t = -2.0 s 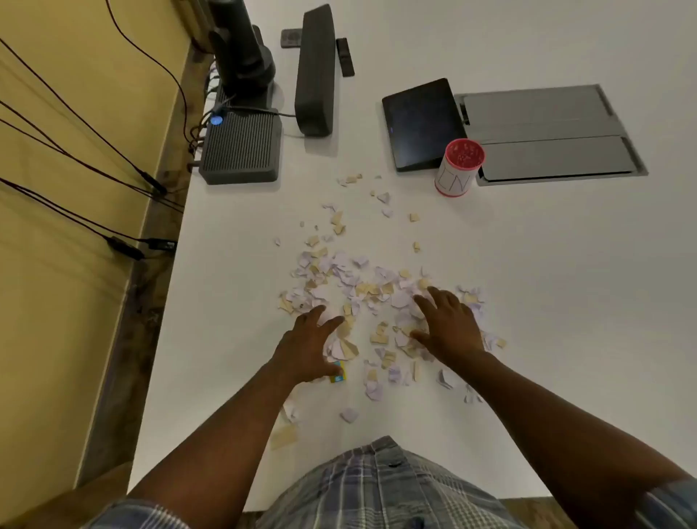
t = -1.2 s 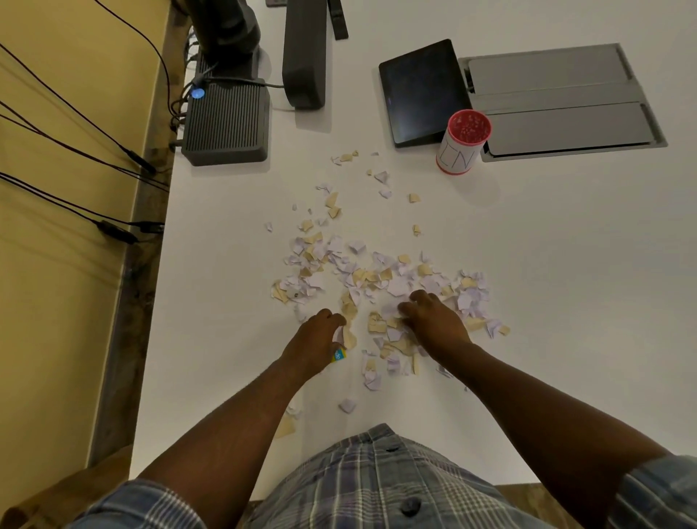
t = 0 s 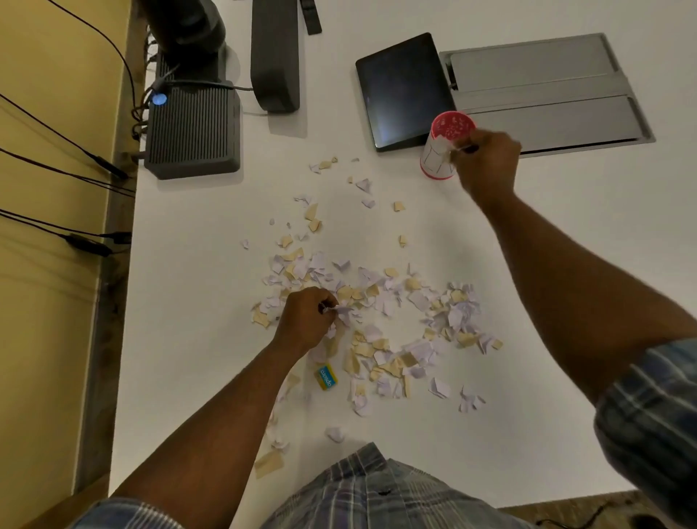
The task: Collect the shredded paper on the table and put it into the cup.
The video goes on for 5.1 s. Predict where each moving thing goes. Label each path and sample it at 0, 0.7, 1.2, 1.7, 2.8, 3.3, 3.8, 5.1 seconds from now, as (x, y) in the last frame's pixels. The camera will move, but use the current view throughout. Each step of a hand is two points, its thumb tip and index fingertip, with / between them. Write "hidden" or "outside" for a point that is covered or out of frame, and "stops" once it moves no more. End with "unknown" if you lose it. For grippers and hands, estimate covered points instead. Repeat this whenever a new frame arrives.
bunch of paper scraps: (444, 145) (454, 132) hidden hidden hidden hidden hidden hidden
bunch of paper scraps: (332, 309) (363, 259) (448, 122) hidden hidden hidden hidden hidden
bunch of paper scraps: (455, 311) (455, 311) (455, 311) (455, 311) (428, 315) (433, 299) (469, 135) hidden
bunch of paper scraps: hidden hidden hidden hidden (368, 292) (363, 297) (364, 294) (456, 121)
left hand: (334, 312)/(333, 308) (365, 262)/(361, 257) (445, 122)/(444, 123) (462, 138)/(463, 117) (368, 306)/(374, 284) (360, 294)/(365, 292) (362, 293)/(366, 289) (458, 113)/(459, 105)
right hand: (452, 150)/(456, 147) (462, 135)/(464, 132) (440, 264)/(448, 251) (448, 303)/(467, 281) (430, 333)/(423, 311) (433, 300)/(425, 299) (461, 139)/(466, 135) (434, 256)/(432, 251)

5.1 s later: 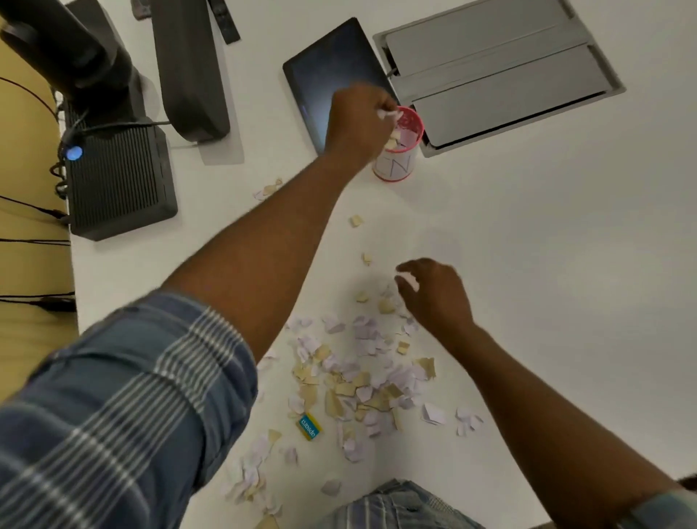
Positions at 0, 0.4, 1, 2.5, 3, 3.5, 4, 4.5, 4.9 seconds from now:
bunch of paper scraps: (392, 123) (408, 127) hidden hidden hidden hidden hidden hidden hidden
bunch of paper scraps: hidden hidden (372, 401) (345, 414) (338, 418) (374, 326) (384, 122) (388, 134) (395, 139)
blue and yellow wrapper with paper scraps: (308, 426) (308, 426) (308, 426) (319, 418) (322, 409) (301, 358) (304, 331) (320, 293) (372, 146)
left hand: (391, 114)/(392, 105) (408, 129)/(405, 113) (322, 320)/(319, 298) (322, 451)/(305, 394) (325, 420)/(321, 394) (307, 373)/(301, 346) (309, 345)/(305, 320) (325, 306)/(321, 278) (379, 163)/(372, 140)
right hand: (399, 276)/(398, 268) (385, 322)/(385, 306) (396, 357)/(402, 325) (359, 428)/(344, 374) (353, 419)/(346, 407) (371, 321)/(372, 317) (393, 126)/(403, 113) (401, 139)/(416, 119) (390, 259)/(392, 258)

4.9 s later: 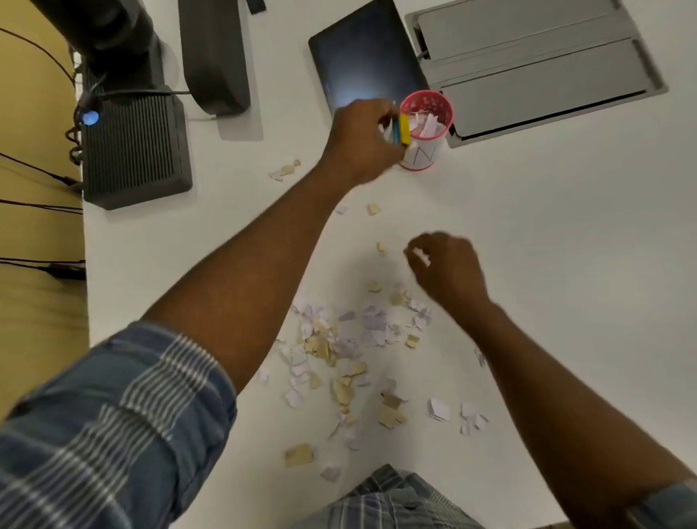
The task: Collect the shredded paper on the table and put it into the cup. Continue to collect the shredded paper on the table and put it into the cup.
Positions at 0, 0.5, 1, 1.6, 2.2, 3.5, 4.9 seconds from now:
blue and yellow wrapper with paper scraps: (400, 130) (415, 127) (428, 124) (428, 124) (428, 124) hidden hidden
bunch of paper scraps: hidden hidden hidden (318, 337) (365, 328) (413, 112) hidden
bunch of paper scraps: hidden hidden hidden (274, 308) (309, 335) (308, 305) (433, 102)
left hand: (406, 148)/(400, 123) (449, 132)/(439, 108) (408, 113)/(406, 100) (307, 365)/(285, 303) (306, 348)/(314, 338) (313, 306)/(314, 294) (436, 105)/(434, 93)
right hand: (407, 250)/(409, 248) (391, 304)/(395, 282) (363, 329)/(377, 278) (318, 368)/(311, 317) (374, 328)/(362, 327) (417, 121)/(433, 101) (371, 344)/(390, 291)

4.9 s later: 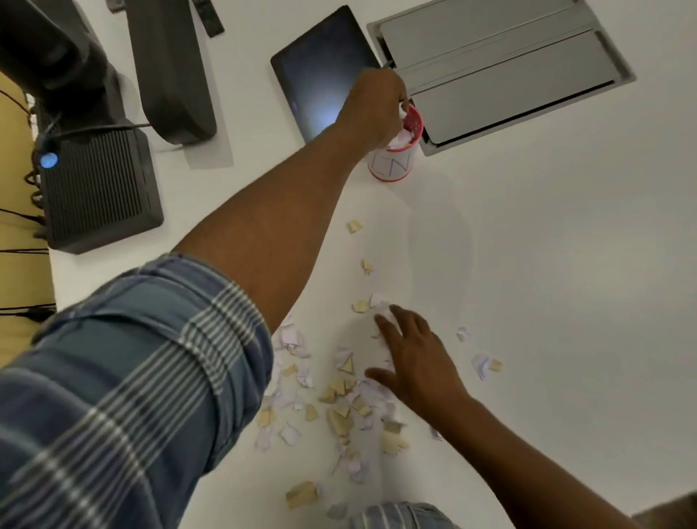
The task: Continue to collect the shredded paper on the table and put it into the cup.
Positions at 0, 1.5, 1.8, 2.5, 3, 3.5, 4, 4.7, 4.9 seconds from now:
bunch of paper scraps: (402, 115) (390, 131) (390, 131) (390, 131) hidden hidden hidden hidden hidden
bunch of paper scraps: hidden (333, 365) (341, 400) (398, 209) (378, 128) (389, 131) (389, 132) (389, 132) hidden
bunch of paper scraps: hidden (280, 356) (290, 370) (312, 344) (299, 352) (299, 350) (296, 349) (332, 192) (384, 114)
left hand: (405, 118)/(402, 106) (300, 390)/(279, 322) (299, 395)/(300, 360) (313, 343)/(316, 337) (304, 351)/(304, 344) (306, 348)/(303, 334) (306, 348)/(303, 336) (343, 193)/(336, 186) (385, 115)/(379, 107)
right hand: (365, 370)/(379, 312) (345, 406)/(325, 362) (357, 404)/(350, 396) (388, 196)/(395, 194) (378, 126)/(399, 115) (396, 132)/(402, 104) (387, 136)/(389, 132) (409, 219)/(420, 206) (396, 300)/(401, 281)

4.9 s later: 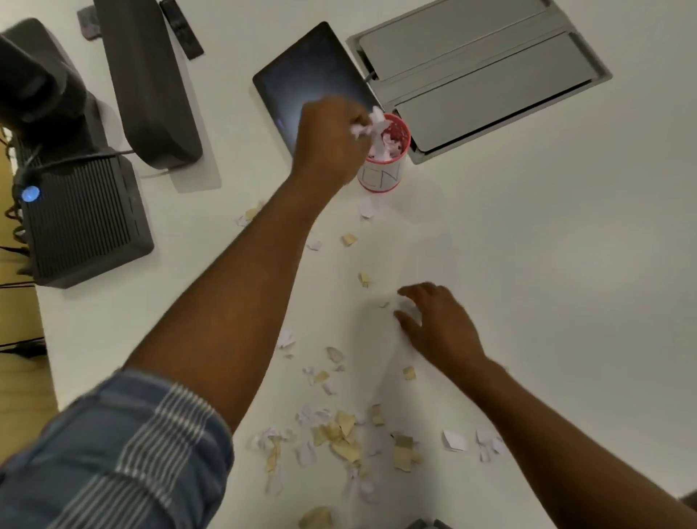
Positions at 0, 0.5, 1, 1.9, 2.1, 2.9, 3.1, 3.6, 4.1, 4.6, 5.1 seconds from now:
bunch of paper scraps: (372, 129) (400, 140) (381, 143) (381, 143) (381, 143) (381, 143) (381, 143) (381, 143) hidden hidden hidden
bunch of paper scraps: hidden hidden (405, 453) (405, 453) (405, 453) (352, 434) (348, 426) (390, 347) (385, 127) (381, 135) (377, 143)
bunch of paper scraps: hidden hidden (339, 440) (339, 440) (339, 440) (336, 438) (330, 431) (314, 369) (313, 319) (310, 333) (327, 281)
left hand: (373, 129)/(367, 122) (391, 146)/(384, 135) (365, 149)/(348, 109) outside/(268, 515) outside/(309, 496) (356, 461)/(327, 407) (329, 438)/(329, 428) (312, 376)/(309, 377) (310, 327)/(305, 326) (309, 340)/(301, 337) (330, 292)/(322, 289)
right hand: (397, 312)/(401, 292) (385, 364)/(389, 321) (396, 367)/(397, 328) (459, 472)/(486, 404) (430, 487)/(446, 408) (356, 463)/(340, 401) (356, 432)/(350, 425) (383, 352)/(385, 350) (378, 129)/(386, 129) (375, 146)/(376, 136) (407, 145)/(404, 139)

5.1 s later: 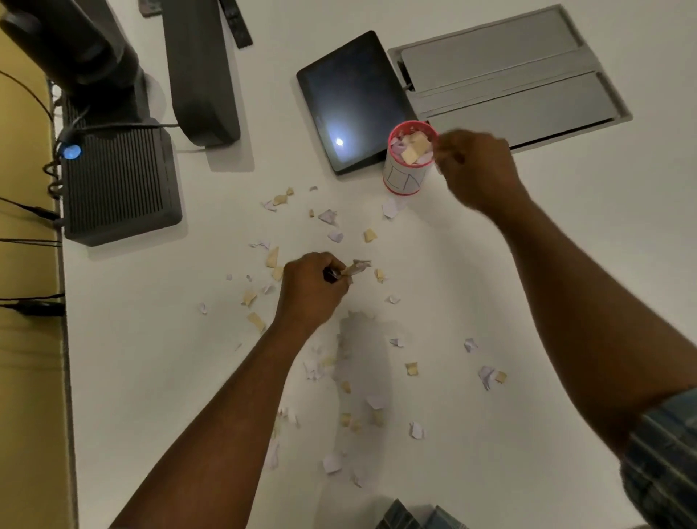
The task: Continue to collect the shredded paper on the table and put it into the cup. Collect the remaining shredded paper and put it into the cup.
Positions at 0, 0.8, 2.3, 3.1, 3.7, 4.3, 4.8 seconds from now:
bunch of paper scraps: (348, 269) (431, 144) (411, 149) (411, 149) (411, 149) hidden hidden
bunch of paper scraps: hidden hidden (367, 419) (329, 357) (378, 323) (401, 145) (407, 147)
bunch of paper scraps: hidden hidden hidden (320, 364) (314, 343) (311, 346) (311, 333)
left hand: (350, 279)/(343, 276) (431, 147)/(413, 140) (355, 499)/(298, 401) (336, 378)/(314, 335) (318, 344)/(318, 345) (319, 347)/(315, 345) (324, 334)/(321, 334)
right hand: (441, 152)/(437, 147) (462, 371)/(491, 336) (358, 493)/(370, 390) (330, 378)/(323, 338) (382, 322)/(377, 318) (405, 149)/(424, 129) (405, 155)/(409, 144)

